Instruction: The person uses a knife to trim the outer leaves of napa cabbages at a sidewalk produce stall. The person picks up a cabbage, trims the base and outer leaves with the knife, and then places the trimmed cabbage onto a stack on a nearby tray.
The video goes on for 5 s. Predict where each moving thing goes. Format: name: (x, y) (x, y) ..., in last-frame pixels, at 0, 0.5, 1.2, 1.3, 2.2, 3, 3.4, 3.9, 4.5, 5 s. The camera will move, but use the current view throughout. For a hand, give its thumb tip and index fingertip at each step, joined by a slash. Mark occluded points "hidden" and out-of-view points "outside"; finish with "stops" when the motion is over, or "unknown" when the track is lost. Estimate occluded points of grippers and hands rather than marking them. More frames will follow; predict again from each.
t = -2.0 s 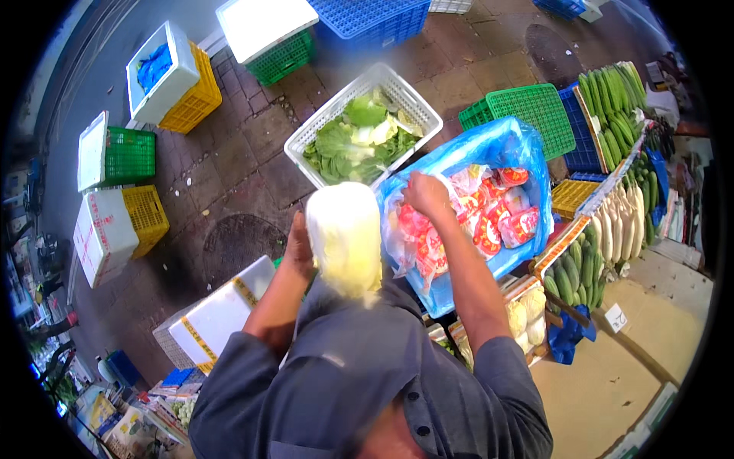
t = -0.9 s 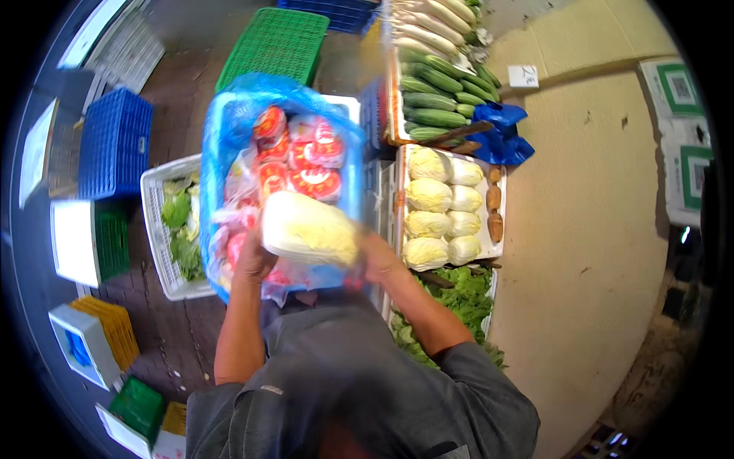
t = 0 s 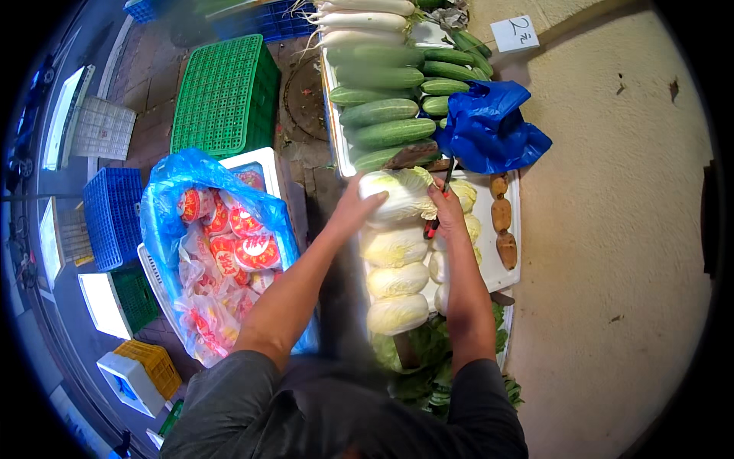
pale green-white napa cabbage: (257, 252) (257, 252) (257, 252) (257, 252) (257, 252) (272, 265) (269, 268) (226, 314) (200, 335) (181, 364)
red and black utility knife: (440, 201) (487, 150) (472, 164) (480, 195) (296, 281) (314, 315) (314, 315) (256, 324) (234, 325) (191, 377)
red-printed plastic wrapper: (257, 252) (257, 252) (257, 252) (257, 252) (257, 252) (274, 264) (271, 267) (226, 314) (198, 340) (168, 377)
left hand: (383, 197)/(364, 174) (397, 206)/(366, 173) (392, 208)/(361, 173) (362, 223)/(340, 197) (259, 306)/(250, 293) (284, 272)/(269, 246) (276, 282)/(270, 253) (231, 307)/(243, 279) (185, 323)/(203, 312) (153, 356)/(174, 326)
right hand: (429, 189)/(426, 177) (473, 153)/(484, 143) (457, 151)/(461, 147) (460, 193)/(459, 189) (277, 270)/(282, 266) (298, 319)/(302, 312) (298, 315)/(302, 306) (254, 334)/(247, 319) (225, 334)/(230, 334) (167, 352)/(171, 359)

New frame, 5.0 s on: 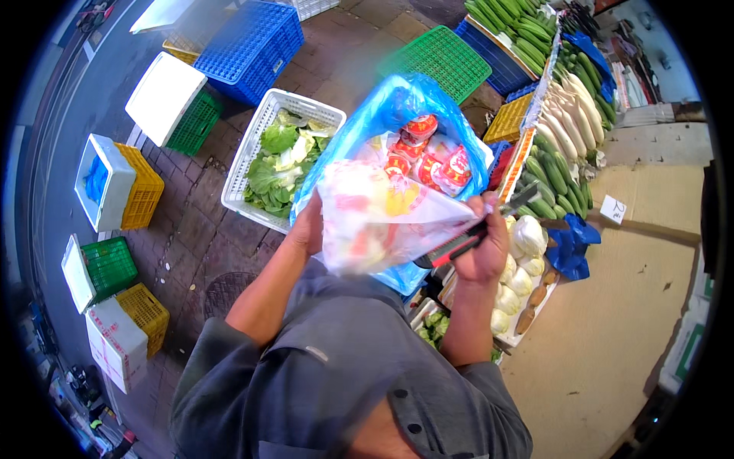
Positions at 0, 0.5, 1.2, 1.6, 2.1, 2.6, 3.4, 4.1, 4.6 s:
pale green-white napa cabbage: (357, 216) (346, 220) (341, 206) (366, 209) (387, 225) (397, 225) (418, 234) (387, 218) (414, 211)
red and black utility knife: (476, 233) (465, 240) (402, 266) (423, 225) hidden hidden hidden (417, 247) hidden
red-printed plastic wrapper: (388, 216) (382, 219) (369, 214) (360, 205) (378, 196) (376, 196) (381, 199) (339, 187) (339, 187)
left hand: (314, 182)/(354, 180) (319, 193)/(355, 197) (315, 181)/(346, 180) (350, 176)/(376, 182) (392, 237)/(377, 195) (380, 239)/(375, 222) (368, 211)/(358, 192) (381, 188)/(399, 195) (378, 175)/(390, 181)
right hand: (499, 204)/(490, 210) (474, 220)/(471, 221) (395, 265)/(392, 259) (408, 215)/(408, 207) (415, 218)/(387, 203) (424, 224)/(394, 208) (434, 229)/(415, 215) (416, 209)/(399, 217) (444, 206)/(423, 196)

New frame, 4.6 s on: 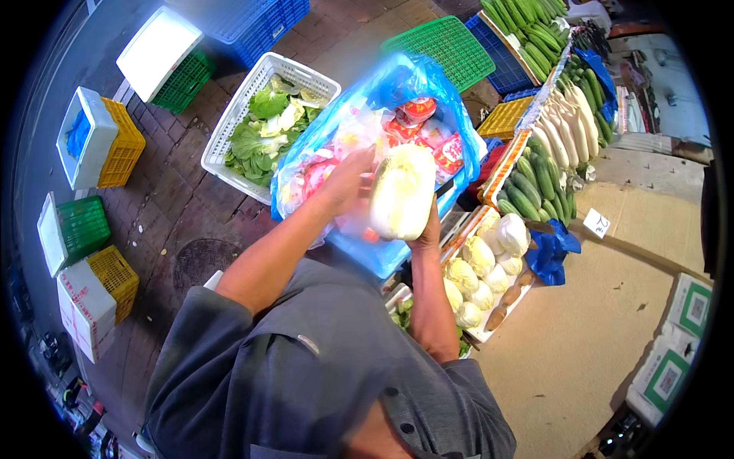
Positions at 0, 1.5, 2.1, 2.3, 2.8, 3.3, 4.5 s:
pale green-white napa cabbage: (403, 192) (240, 164) (261, 162) (267, 157) (269, 157) (275, 172) (491, 281)
red and black utility knife: hidden (377, 136) (310, 163) (319, 170) (338, 178) (342, 210) (471, 301)
left hand: (371, 149)/(382, 157) (210, 169)/(236, 142) (234, 150)/(261, 142) (239, 145)/(264, 142) (241, 142)/(278, 131) (244, 160)/(275, 147) (494, 258)/(487, 257)
right hand: (434, 191)/(413, 178) (405, 97)/(386, 91) (283, 155)/(288, 145) (301, 158)/(300, 145) (316, 169)/(317, 159) (338, 176)/(327, 177) (494, 295)/(487, 283)

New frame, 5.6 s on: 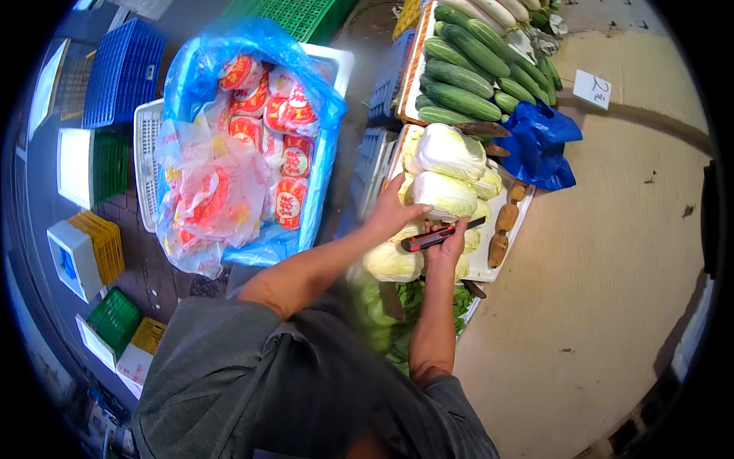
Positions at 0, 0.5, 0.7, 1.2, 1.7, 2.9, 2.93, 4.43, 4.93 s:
white-yellow napa cabbage: (244, 133) (244, 133) (244, 133) (244, 133) (244, 133) (249, 159) (245, 159) (156, 219) (159, 216)
red and black utility knife: (439, 235) (461, 257) (433, 216) (373, 206) (314, 197) (289, 174) (286, 176) (207, 228) hidden
red-printed plastic wrapper: (213, 189) (214, 184) (210, 187) (206, 197) (167, 202) (167, 202) (167, 202) hidden hidden
red-printed plastic wrapper: (244, 133) (244, 133) (244, 133) (244, 133) (244, 133) (249, 159) (245, 159) (154, 216) (156, 213)
left hand: (425, 208)/(401, 176) (220, 174)/(207, 162) (221, 198)/(197, 181) (233, 217)/(217, 193) (303, 230)/(300, 219) (219, 220)/(221, 205) (216, 217)/(219, 202) (174, 217)/(162, 192) (171, 210)/(161, 192)
right hand: (465, 217)/(449, 213) (457, 243)/(458, 237) (429, 219)/(436, 199) (414, 218)/(421, 217) (300, 205)/(303, 202) (273, 171)/(280, 161) (271, 173)/(278, 163) (202, 232)/(194, 223) (195, 228)/(195, 225)

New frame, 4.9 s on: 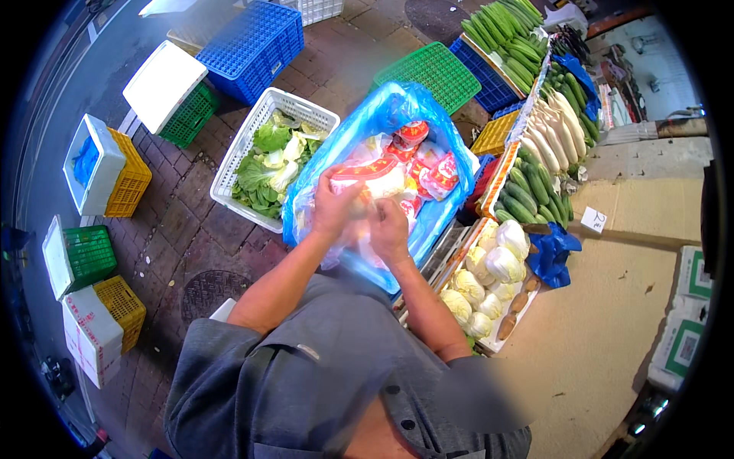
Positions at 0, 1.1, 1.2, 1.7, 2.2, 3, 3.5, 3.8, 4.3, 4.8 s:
white-yellow napa cabbage: (369, 182) (374, 219) (374, 216) (372, 200) (394, 204) (412, 218) (414, 230) (418, 255) (405, 247) (365, 241)
red and black utility knife: hidden (481, 249) (494, 244) (395, 277) (413, 238) (401, 272) (409, 285) (418, 308) (409, 295) (415, 305)
red-printed plastic wrapper: (369, 179) (407, 219) (400, 212) (389, 222) (379, 210) (373, 210) (378, 205) (376, 210) (352, 192) (352, 192)
left hand: (360, 186)/(343, 168) (347, 190)/(374, 202) (354, 196)/(370, 204) (356, 183)/(372, 189) (375, 183)/(390, 194) (373, 200)/(367, 187) (386, 205)/(384, 184) (372, 213)/(367, 195) (383, 278)/(406, 218) (357, 249)/(369, 219)
right hand: (371, 212)/(373, 210) (495, 229)/(495, 228) (480, 236)/(483, 232) (395, 271)/(394, 265) (405, 224)/(411, 211) (433, 227)/(411, 221) (437, 235)/(410, 234) (443, 255)/(414, 257) (427, 239)/(391, 246) (418, 274)/(401, 276)

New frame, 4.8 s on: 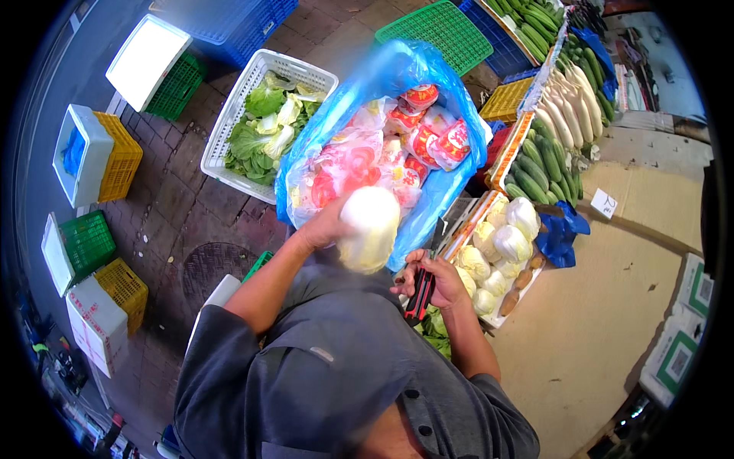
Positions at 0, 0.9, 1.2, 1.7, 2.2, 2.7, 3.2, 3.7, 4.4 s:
white-yellow napa cabbage: (368, 228) (359, 254) (361, 254) (360, 256) (361, 256) (359, 257) (354, 252) stops
red and black utility knife: (421, 291) (394, 252) (397, 246) (394, 246) (392, 244) (397, 239) (391, 249) (384, 255) (386, 253)
left hand: (359, 232)/(372, 195) (361, 263)/(374, 229) (360, 263)/(376, 233) (360, 262)/(375, 234) (363, 265)/(374, 235) (361, 265)/(369, 232) (354, 257)/(365, 226) (352, 257)/(362, 227) (359, 257)/(368, 231)
right hand: (425, 258)/(407, 259) (406, 256)/(410, 253) (412, 246)/(416, 247) (409, 251)/(411, 248) (408, 248)/(410, 246) (410, 243)/(411, 245) (406, 256)/(406, 252) (397, 261)/(401, 257) (398, 258)/(402, 254)

